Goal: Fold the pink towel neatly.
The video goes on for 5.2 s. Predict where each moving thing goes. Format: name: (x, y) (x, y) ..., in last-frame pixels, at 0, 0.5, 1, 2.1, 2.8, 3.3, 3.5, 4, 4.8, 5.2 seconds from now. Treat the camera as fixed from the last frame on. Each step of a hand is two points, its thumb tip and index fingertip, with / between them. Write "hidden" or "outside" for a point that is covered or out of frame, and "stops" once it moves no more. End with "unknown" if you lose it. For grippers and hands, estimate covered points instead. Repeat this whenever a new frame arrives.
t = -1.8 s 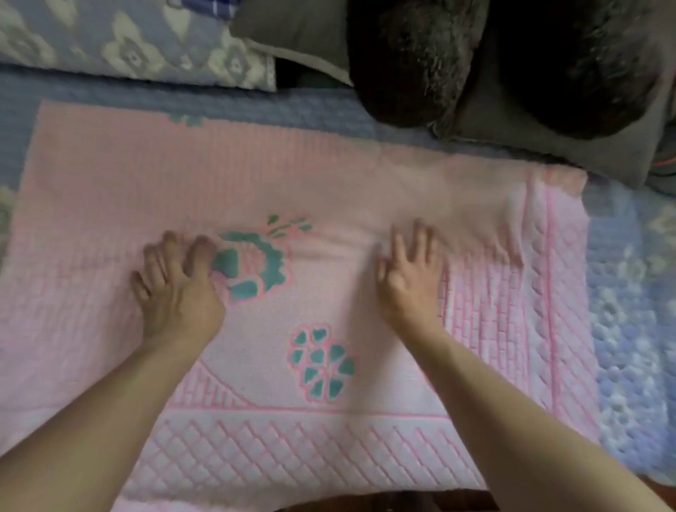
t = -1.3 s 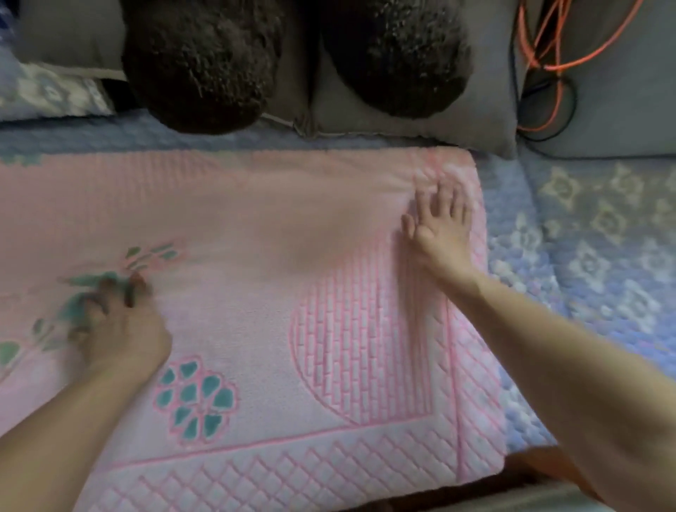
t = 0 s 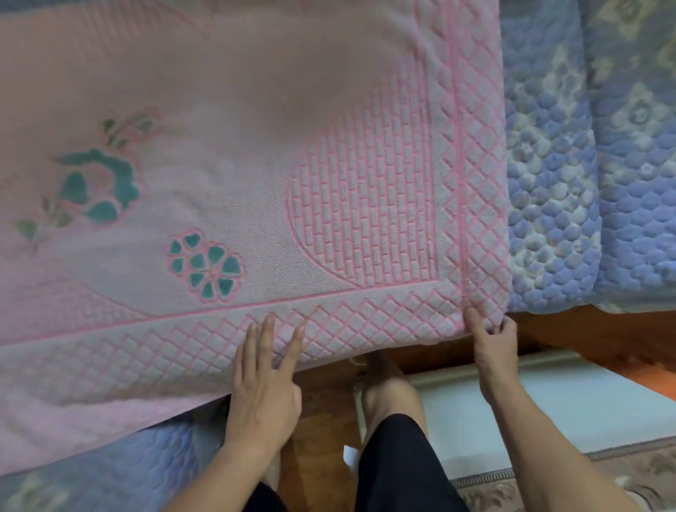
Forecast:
pink patterned towel: (211, 201) (165, 227) (123, 247) (149, 252) (141, 239) (149, 228) (149, 228) outside (86, 279) (88, 299)
left hand: (281, 390)/(292, 329) (420, 503)/(321, 366) outside outside outside outside outside unknown
right hand: (463, 311)/(485, 310) (344, 356)/(341, 332) outside outside outside outside outside unknown

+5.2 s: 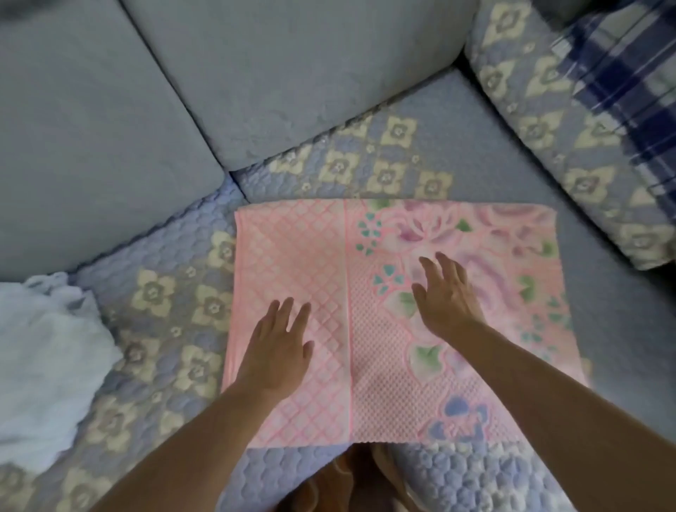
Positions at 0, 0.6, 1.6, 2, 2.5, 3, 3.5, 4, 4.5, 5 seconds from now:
pink patterned towel: (396, 322) (396, 322) (391, 309) (430, 306) (444, 301) (472, 318) (476, 326) (475, 313) (483, 306) (484, 309)
left hand: (311, 335)/(304, 298) (327, 234)/(310, 211) (270, 368)/(265, 356) (367, 316)/(376, 330) (392, 223)/(368, 218) (522, 278)/(535, 257) (522, 215)/(508, 207) (537, 219)/(554, 212) (542, 219)/(536, 217) (568, 268)/(586, 259)
right hand: (419, 286)/(426, 259) (487, 221)/(513, 211) (391, 399)/(397, 380) (364, 364)/(377, 298) (458, 374)/(458, 305) (569, 376)/(568, 361) (574, 370)/(571, 364) (564, 363)/(571, 369) (562, 366)/(569, 371) (570, 364)/(575, 369)

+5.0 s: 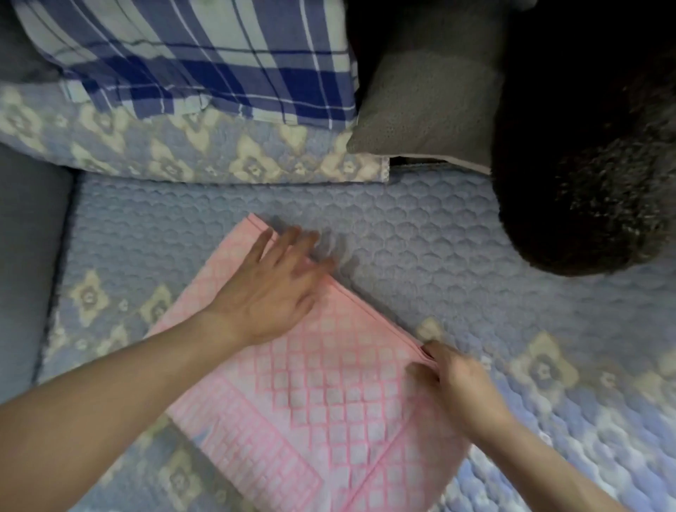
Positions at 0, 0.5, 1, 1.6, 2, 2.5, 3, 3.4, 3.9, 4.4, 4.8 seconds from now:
pink patterned towel: (312, 380) (310, 384) (305, 370) (290, 398) (263, 442) (263, 442) (220, 372) (219, 377) (234, 371) (236, 368) (250, 360)
left hand: (308, 293)/(322, 255) (299, 342)/(279, 305) (314, 442)/(281, 417) outside/(279, 508) outside outside/(260, 487) (141, 424)/(116, 421) (115, 385)/(99, 367) (132, 359)/(113, 346) (194, 357)/(175, 327) (140, 363)/(155, 370)
right hand: (416, 370)/(424, 369) (472, 399)/(467, 404) (331, 346)/(313, 314) (381, 398)/(405, 370) (391, 441)/(352, 415) (382, 441)/(350, 423) (300, 308)/(323, 318) (268, 301)/(298, 310) (265, 272)/(297, 275) (217, 321)/(233, 279) (257, 295)/(308, 249)

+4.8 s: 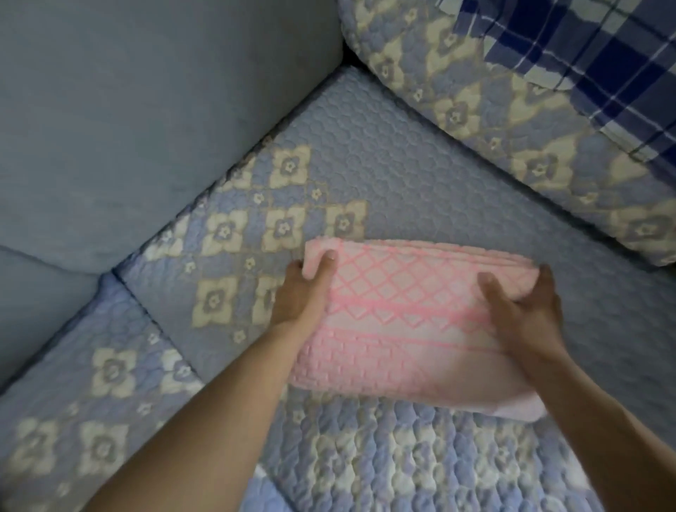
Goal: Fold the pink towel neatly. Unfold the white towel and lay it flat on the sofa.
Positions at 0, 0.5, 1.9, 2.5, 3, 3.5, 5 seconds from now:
pink patterned towel: (420, 322) (268, 296) (238, 304) stops
left hand: (328, 252)/(308, 265) (226, 180)/(209, 164) (273, 417)/(260, 369) outside outside unknown
right hand: (481, 273)/(537, 267) (347, 315)/(355, 315) (318, 294)/(315, 251) outside outside outside unknown

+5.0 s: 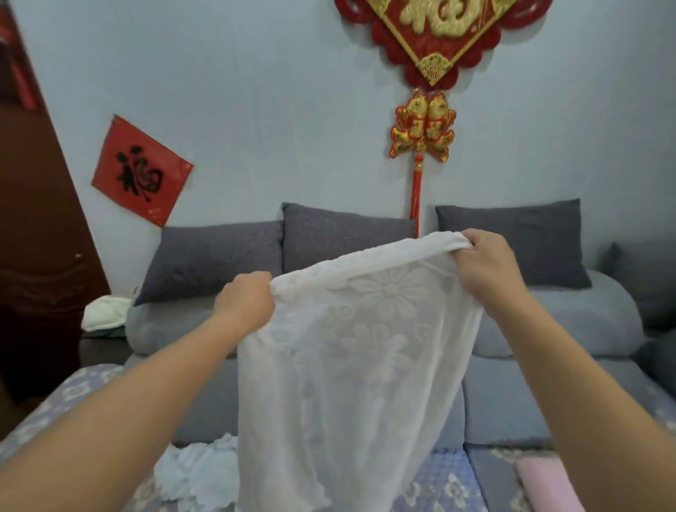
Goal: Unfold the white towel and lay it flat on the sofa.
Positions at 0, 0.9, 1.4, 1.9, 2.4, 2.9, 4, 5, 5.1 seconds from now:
white floral lace towel: (354, 375) (364, 283) (357, 347) (330, 368) (303, 375) (307, 469) (276, 426) outside (261, 506)
left hand: (258, 294)/(264, 299) (155, 162)/(163, 148) (378, 231)/(392, 220) (180, 225)/(186, 224) (141, 267)/(144, 265) (157, 468)/(166, 471) (90, 452)/(93, 458) outside outside
right hand: (454, 249)/(452, 264) (567, 134)/(559, 133) (353, 219)/(359, 223) (447, 366)/(426, 362) (472, 252)/(471, 255) outside (339, 430)/(348, 440) (267, 378)/(264, 378) (281, 352)/(283, 348)

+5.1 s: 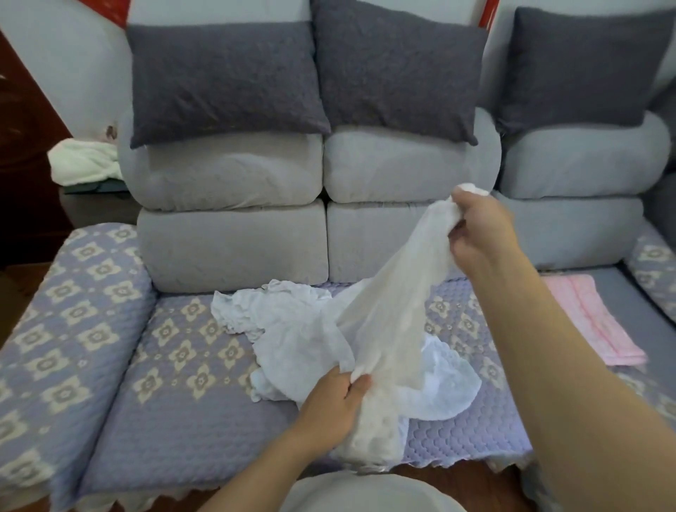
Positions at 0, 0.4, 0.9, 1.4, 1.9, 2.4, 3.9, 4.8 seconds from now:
white floral lace towel: (382, 338) (361, 373) (353, 384) (371, 390) (361, 392) (364, 413) (362, 400) (374, 350)
left hand: (370, 373)/(370, 391) (350, 331)/(358, 358) (335, 321)/(336, 358) (322, 327)/(336, 369) (351, 318)/(359, 361) (346, 386)/(386, 374) (285, 309)/(282, 320) (326, 388)/(330, 402)
right hand: (448, 194)/(451, 189) (349, 410)/(369, 363) (416, 364)/(407, 361) (404, 362)/(421, 375) (398, 349)/(381, 337) (368, 381)/(357, 322) (422, 301)/(423, 297) (409, 375)/(410, 380)

